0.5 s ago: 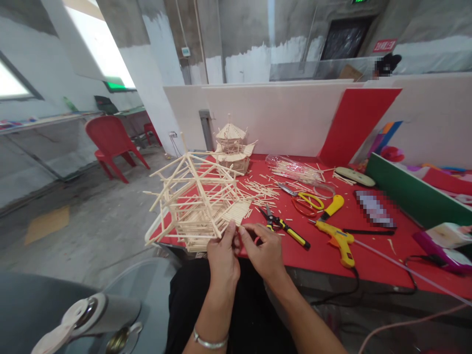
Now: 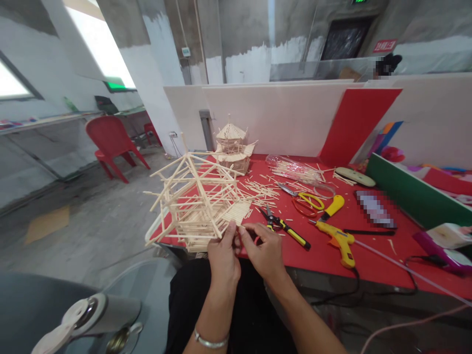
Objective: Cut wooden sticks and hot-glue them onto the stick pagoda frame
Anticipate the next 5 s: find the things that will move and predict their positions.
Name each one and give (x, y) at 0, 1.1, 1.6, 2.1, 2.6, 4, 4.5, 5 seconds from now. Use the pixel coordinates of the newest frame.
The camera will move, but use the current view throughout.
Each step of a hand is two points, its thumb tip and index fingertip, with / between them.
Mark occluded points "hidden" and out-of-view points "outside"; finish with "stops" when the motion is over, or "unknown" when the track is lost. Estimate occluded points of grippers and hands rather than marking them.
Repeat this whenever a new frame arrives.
short wooden stick: (237, 226) (237, 227) (237, 227) (237, 227) (278, 259) (263, 231) (273, 223) (281, 227)
black and yellow snips: (282, 225) (282, 225) (282, 225) (282, 225) (282, 225) (300, 223) (307, 250) (300, 244)
left hand: (237, 222)/(234, 232) (237, 222)/(235, 232) (237, 222)/(234, 231) (237, 223)/(236, 233) (275, 264)/(284, 258) (266, 231)/(265, 233) (275, 225)/(274, 226) (280, 230)/(285, 235)
right hand: (243, 231)/(240, 230) (243, 230)/(240, 228) (244, 230)/(240, 229) (244, 231)/(239, 231) (284, 260)/(279, 262) (312, 238)/(298, 230) (313, 279)/(294, 245) (313, 274)/(301, 234)

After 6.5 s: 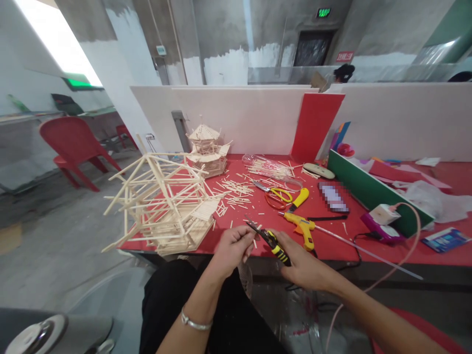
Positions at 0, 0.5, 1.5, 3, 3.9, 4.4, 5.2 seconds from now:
short wooden stick: (255, 231) (250, 227) (250, 229) (252, 233) (246, 228) (245, 226) (223, 236)
black and yellow snips: (273, 243) (274, 249) (275, 261) (271, 248) (275, 256) (265, 231) (261, 226)
left hand: (257, 232)/(256, 243) (252, 228)/(254, 235) (251, 231)/(254, 237) (250, 234)/(253, 244) (247, 228)/(251, 238) (249, 227)/(248, 227) (228, 239)/(224, 236)
right hand: (285, 269)/(268, 233) (290, 278)/(266, 242) (291, 295)/(273, 275) (284, 270)/(266, 237) (291, 284)/(271, 265) (274, 240)/(272, 230) (232, 238)/(229, 236)

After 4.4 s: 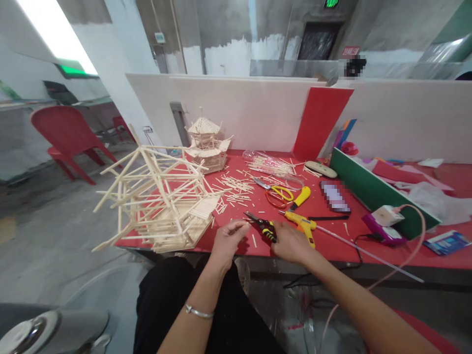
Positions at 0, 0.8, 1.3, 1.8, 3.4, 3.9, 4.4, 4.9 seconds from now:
short wooden stick: (246, 225) (223, 235) (214, 239) (207, 229) (204, 225) (198, 221) (200, 223) (201, 225)
yellow hot glue gun: (304, 223) (304, 223) (304, 223) (304, 223) (304, 223) (305, 226) (296, 224) (283, 221)
left hand: (250, 226)/(249, 226) (228, 238)/(223, 235) (214, 245)/(215, 242) (205, 242)/(205, 243) (198, 218)/(194, 226) (200, 217)/(195, 222) (198, 218)/(201, 223) (202, 222)/(202, 224)
right hand: (274, 239)/(273, 228) (232, 238)/(230, 235) (221, 245)/(220, 239) (216, 238)/(213, 232) (213, 231)/(214, 229) (308, 233)/(315, 235) unknown

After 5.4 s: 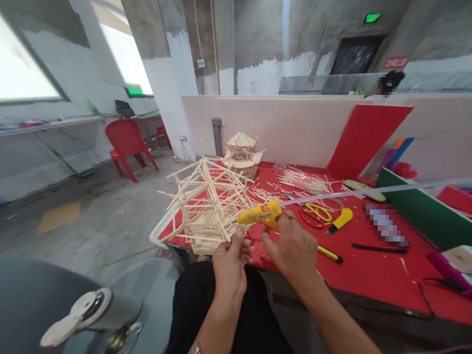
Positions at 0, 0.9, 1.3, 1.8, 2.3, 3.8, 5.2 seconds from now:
yellow hot glue gun: (264, 213) (261, 213) (263, 213) (267, 215) (276, 219) (281, 221) (334, 239)
left hand: (246, 232)/(243, 235) (245, 231)/(243, 236) (246, 230)/(244, 236) (247, 229)/(245, 234) (247, 228)/(247, 235) (245, 227)/(244, 233) (276, 240)/(273, 243)
right hand: (267, 226)/(277, 214) (267, 225)/(274, 215) (269, 225)/(275, 215) (274, 226)/(280, 218) (282, 231)/(287, 222) (284, 232)/(292, 225) (347, 241)/(350, 247)

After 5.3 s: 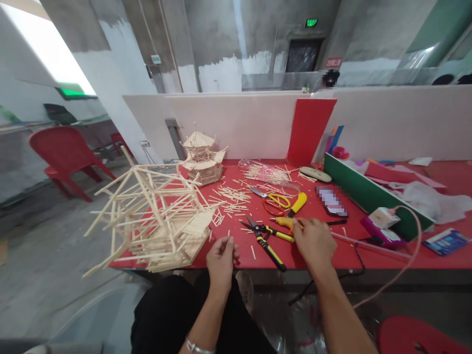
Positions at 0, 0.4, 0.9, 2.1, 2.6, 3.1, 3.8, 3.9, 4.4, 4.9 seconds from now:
short wooden stick: hidden hidden (224, 208) (206, 256) (195, 243) (197, 241) (217, 258) (227, 259) (243, 249) (231, 242)
red-handled scissors: (268, 203) (268, 203) (268, 203) (268, 203) (268, 203) (268, 203) (268, 203) (268, 203) (268, 203) (268, 191)
left hand: (234, 237)/(233, 239) (231, 234)/(230, 236) (229, 232)/(229, 238) (200, 252)/(203, 255) (190, 243)/(193, 251) (193, 239)/(192, 249) (222, 257)/(221, 256) (230, 259)/(227, 250) (248, 252)/(249, 246) (232, 244)/(233, 240)
right hand: (293, 220)/(295, 222) (235, 212)/(236, 208) (232, 209)/(233, 208) (213, 260)/(212, 267) (206, 250)/(203, 252) (206, 246)/(204, 253) (242, 261)/(241, 261) (259, 253)/(261, 242) (276, 209)/(275, 204) (265, 192)/(266, 185)

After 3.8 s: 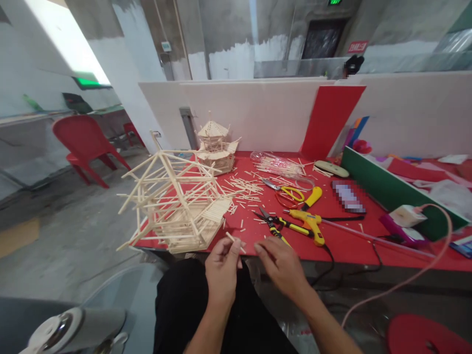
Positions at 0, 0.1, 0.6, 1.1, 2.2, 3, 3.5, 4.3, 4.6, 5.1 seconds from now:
short wooden stick: (235, 242) (245, 243) (261, 235) (249, 228) (243, 263) (248, 260) (225, 245) (225, 236) (223, 235) (221, 230)
red-handled scissors: (281, 195) (281, 195) (281, 195) (283, 183) (284, 288) (292, 190) (274, 190) stops
left hand: (241, 241)/(239, 240) (249, 243)/(244, 235) (266, 238)/(266, 233) (250, 229)/(250, 226) (250, 265)/(259, 276) (240, 251)/(244, 250) (217, 239)/(218, 240) (221, 233)/(222, 237) (221, 232)/(220, 237) (224, 234)/(225, 236)
right hand: (258, 247)/(256, 246) (275, 241)/(276, 231) (291, 201)/(290, 195) (280, 183)/(281, 176) (275, 299)/(269, 263) (286, 195)/(290, 190) (273, 203)/(270, 199) (233, 242)/(230, 238) (231, 244)/(228, 241) (230, 240)/(226, 237)

